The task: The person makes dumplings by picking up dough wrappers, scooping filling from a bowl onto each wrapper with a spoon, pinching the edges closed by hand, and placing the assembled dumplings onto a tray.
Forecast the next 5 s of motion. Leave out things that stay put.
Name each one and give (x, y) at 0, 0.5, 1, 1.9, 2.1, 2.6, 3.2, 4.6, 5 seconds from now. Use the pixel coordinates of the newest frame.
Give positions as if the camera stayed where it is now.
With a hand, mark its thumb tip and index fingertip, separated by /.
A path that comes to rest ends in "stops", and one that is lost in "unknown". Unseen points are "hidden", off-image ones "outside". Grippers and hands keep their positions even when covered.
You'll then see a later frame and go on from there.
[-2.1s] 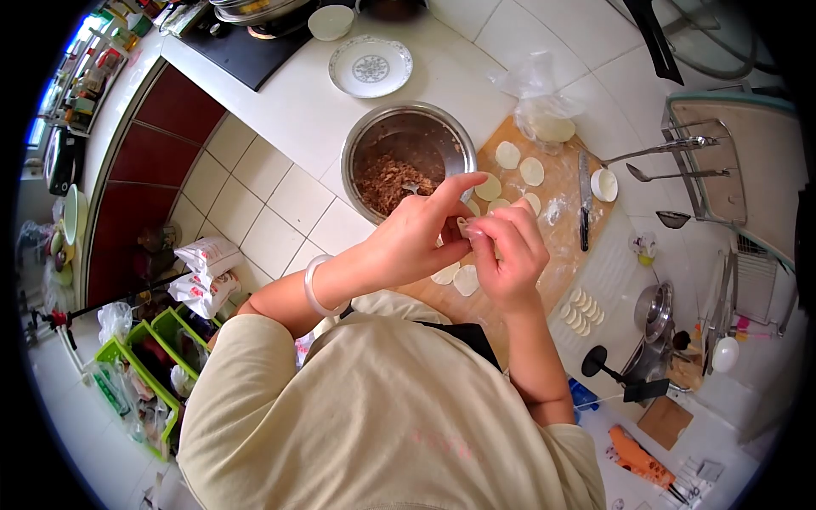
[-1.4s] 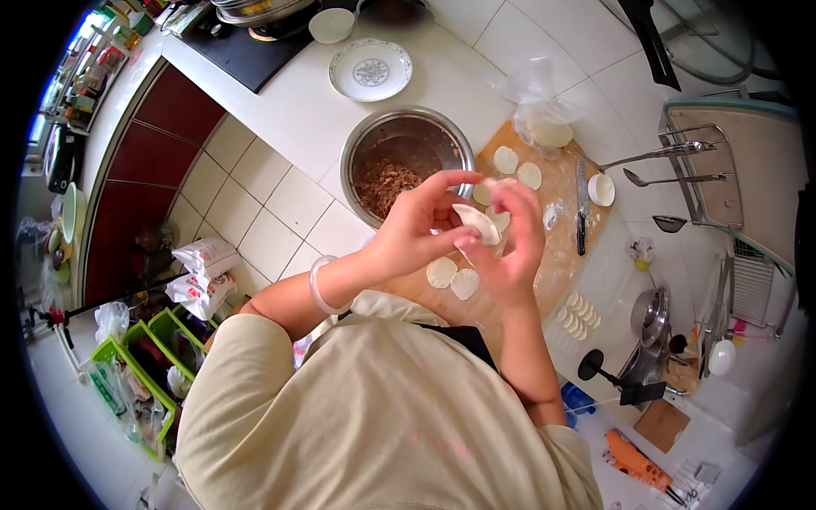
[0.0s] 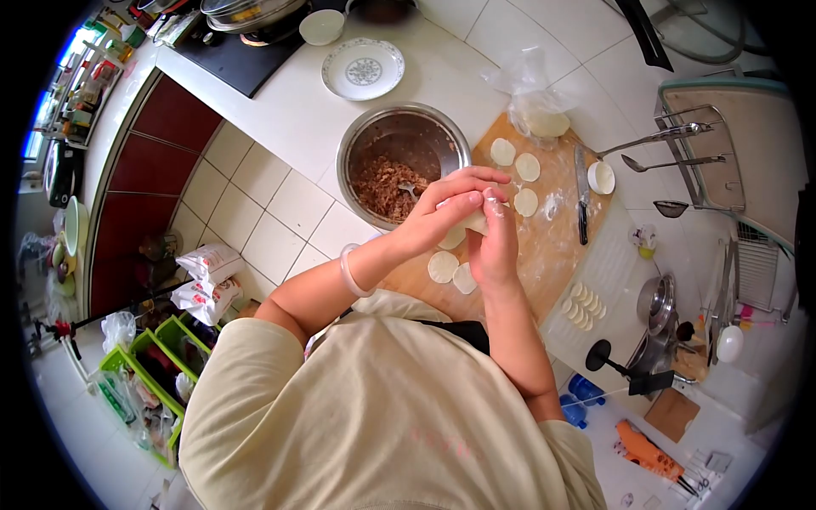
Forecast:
filled dumpling: (477, 221) (479, 231) (485, 240) (559, 251) (563, 248) (575, 251) (546, 247) (596, 326) (593, 328)
left hand: (477, 196)/(504, 198) (479, 206)/(509, 215) (488, 217)/(515, 222) (536, 240)/(548, 233) (541, 237)/(551, 231) (565, 257)/(569, 243) (540, 245)/(541, 236) (497, 284)/(502, 284) (478, 265)/(482, 264)
right hand: (491, 197)/(462, 190) (499, 201)/(462, 203) (501, 210)/(462, 215) (545, 261)/(566, 202) (548, 266)/(593, 241) (577, 262)/(591, 260) (554, 247)/(553, 239) (594, 327)/(598, 326) (602, 292)/(610, 287)

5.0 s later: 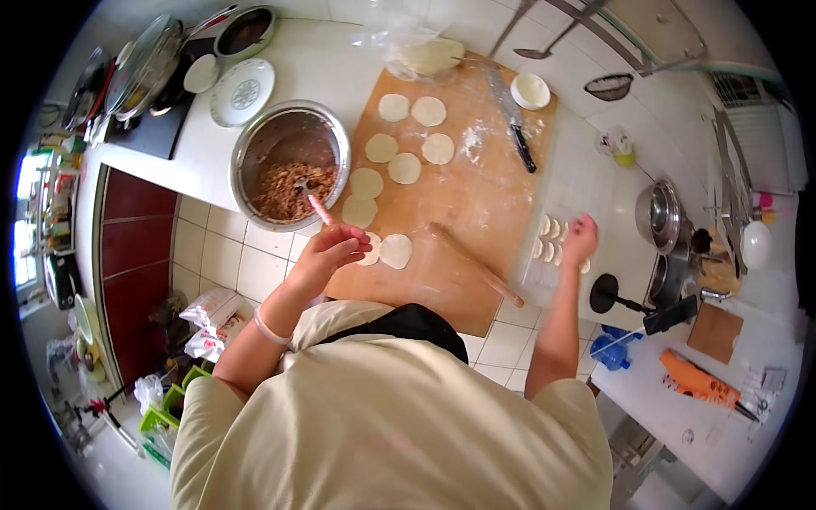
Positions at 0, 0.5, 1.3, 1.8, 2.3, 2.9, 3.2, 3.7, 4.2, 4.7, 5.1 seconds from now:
pink-handled metal spoon: (314, 201) (314, 201) (312, 187) (272, 200) (275, 197) (265, 181) (262, 181) (274, 190) (271, 189) (266, 185) (262, 188)
round dough wrapper: (404, 168) (404, 176) (217, 158) (206, 179) (206, 184) (252, 167) (249, 169) (254, 176) (258, 182) stops
left hand: (352, 240)/(361, 237) (316, 252)/(326, 244) (211, 152)/(221, 137) (200, 174)/(209, 160) (197, 178)/(207, 165) (228, 162)/(252, 146) (224, 156)/(251, 142) (232, 152)/(265, 148) (240, 153)/(277, 157) stops
right hand: (572, 222)/(581, 213) (400, 173)/(408, 158) (303, 192)/(311, 189) (263, 200)/(264, 197) (290, 199)/(287, 208) (273, 198)/(271, 182) (281, 202)/(270, 183) (307, 198)/(291, 183) (310, 194)/(291, 179) stops

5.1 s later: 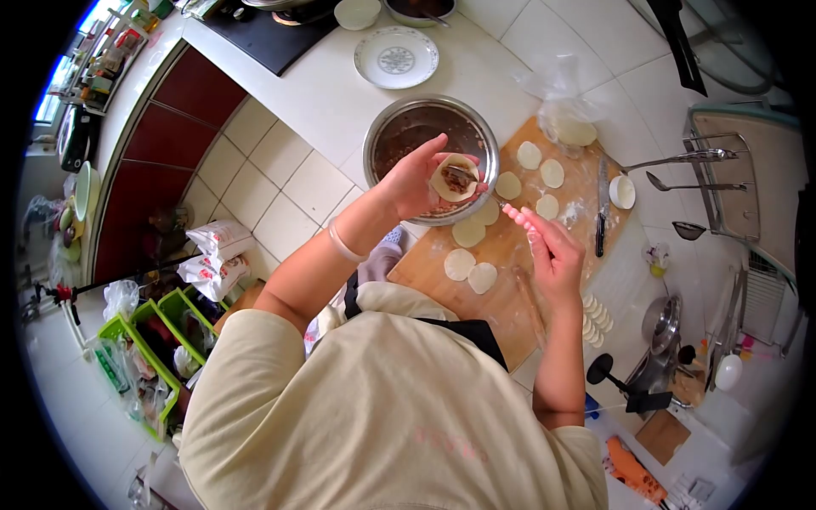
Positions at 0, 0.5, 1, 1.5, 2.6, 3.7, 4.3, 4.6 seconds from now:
pink-handled metal spoon: (500, 203) (444, 203) (465, 229) stops
round dough wrapper: (455, 178) (420, 167) (457, 189) (465, 224) (470, 217) (474, 194) stops
left hand: (442, 136)/(478, 162) (401, 139)/(429, 147) (446, 165)/(476, 170) (481, 241)/(491, 206) (483, 231)/(496, 174) (475, 205)/(484, 178) stops
right hand: (530, 227)/(524, 210) (454, 215)/(454, 204) (473, 211)/(477, 205) (485, 221)/(493, 212) (478, 219)/(482, 209) (494, 208)/(509, 187) (500, 206)/(512, 199) (498, 206)/(510, 199)

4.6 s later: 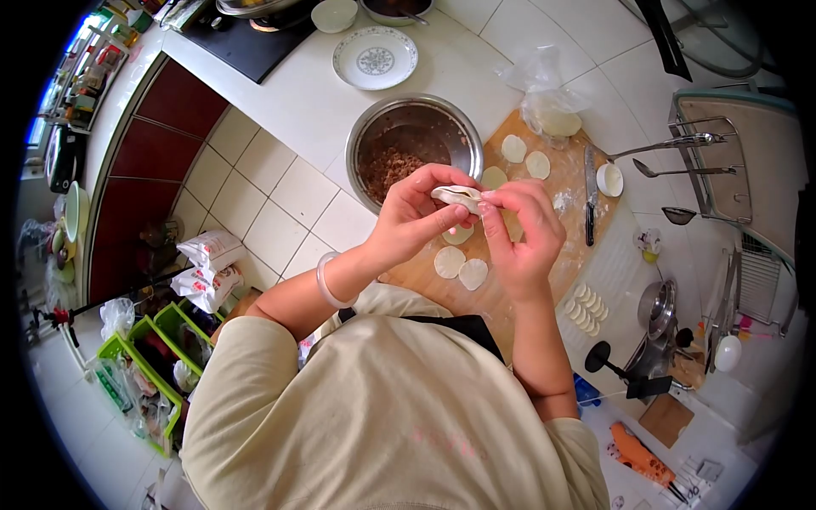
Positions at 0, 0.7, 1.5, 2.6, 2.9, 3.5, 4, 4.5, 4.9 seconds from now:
round dough wrapper: (459, 196) (461, 199) (462, 196) (467, 208) (460, 208) (466, 204) (479, 200) (481, 198) (475, 210)
left hand: (462, 208)/(468, 180) (458, 213)/(467, 186) (456, 207)/(464, 181) (472, 223)/(481, 171) (467, 220)/(477, 170) (468, 215)/(481, 162) (473, 209)/(490, 199) (463, 178)/(479, 160) (476, 188)/(498, 194)
right hand: (482, 204)/(493, 197) (487, 207)/(494, 202) (489, 212)/(499, 205) (480, 211)/(485, 201) (472, 210)/(478, 198) (456, 213)/(469, 189) (482, 201)/(467, 167) (506, 179)/(466, 187) (493, 183)/(455, 180)

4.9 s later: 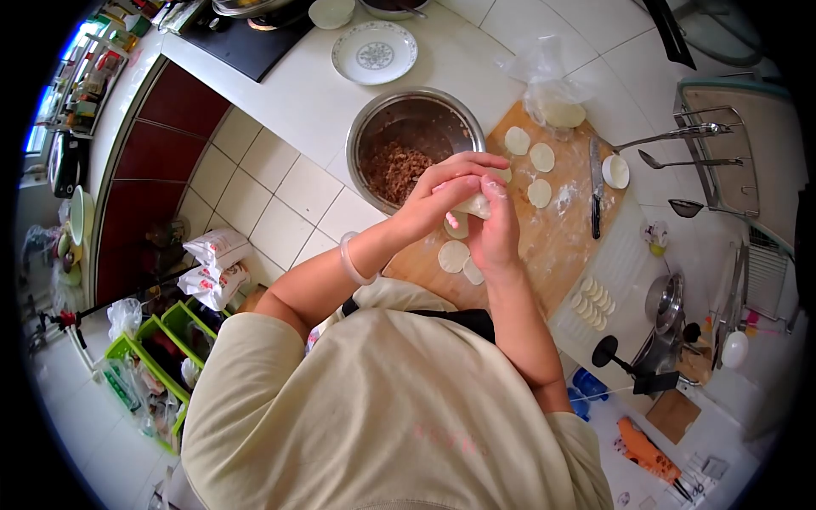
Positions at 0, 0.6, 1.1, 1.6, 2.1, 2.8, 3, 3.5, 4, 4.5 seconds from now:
round dough wrapper: (474, 204) (483, 217) (490, 217) (533, 210) (530, 214) (554, 234) (558, 255) (572, 204) (562, 243) (572, 319)
left hand: (475, 182)/(498, 187) (483, 193)/(515, 201) (496, 192)/(515, 199) (509, 199)/(520, 179) (514, 210)/(517, 202) (536, 236)/(534, 225) (540, 254)/(540, 245) (522, 245)/(520, 238) (512, 264)/(517, 263) (519, 275)/(525, 273)
right hand: (493, 176)/(454, 174) (498, 187)/(465, 182) (510, 190)/(473, 189) (566, 213)/(514, 190) (508, 226)/(566, 167) (554, 248)/(567, 242) (562, 263)/(576, 248) (576, 199)/(577, 197) (564, 241)/(561, 239) (572, 320)/(573, 316)

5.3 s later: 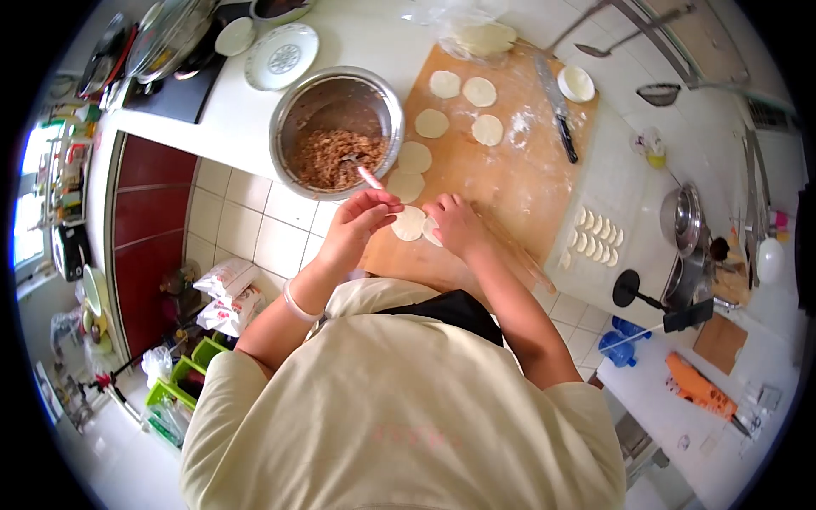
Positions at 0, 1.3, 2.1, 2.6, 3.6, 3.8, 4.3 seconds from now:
pink-handled metal spoon: (363, 172) (362, 165) (326, 154) (327, 165) (335, 158) (336, 150) (344, 176)
round dough wrapper: (435, 229) (290, 149) (253, 161) (255, 161) (313, 135) (309, 138) (264, 180)
left hand: (382, 207)/(390, 199) (272, 142)/(285, 131) (223, 158)/(239, 145) (223, 158)/(240, 143) (263, 127)/(296, 110) (259, 127)/(293, 111) (227, 176)/(250, 159)
right hand: (435, 225)/(432, 209) (358, 180)/(361, 168) (308, 150)/(327, 160) (332, 170)/(332, 182) (326, 172)/(327, 163) (324, 165)/(326, 153) (338, 178)/(346, 181)

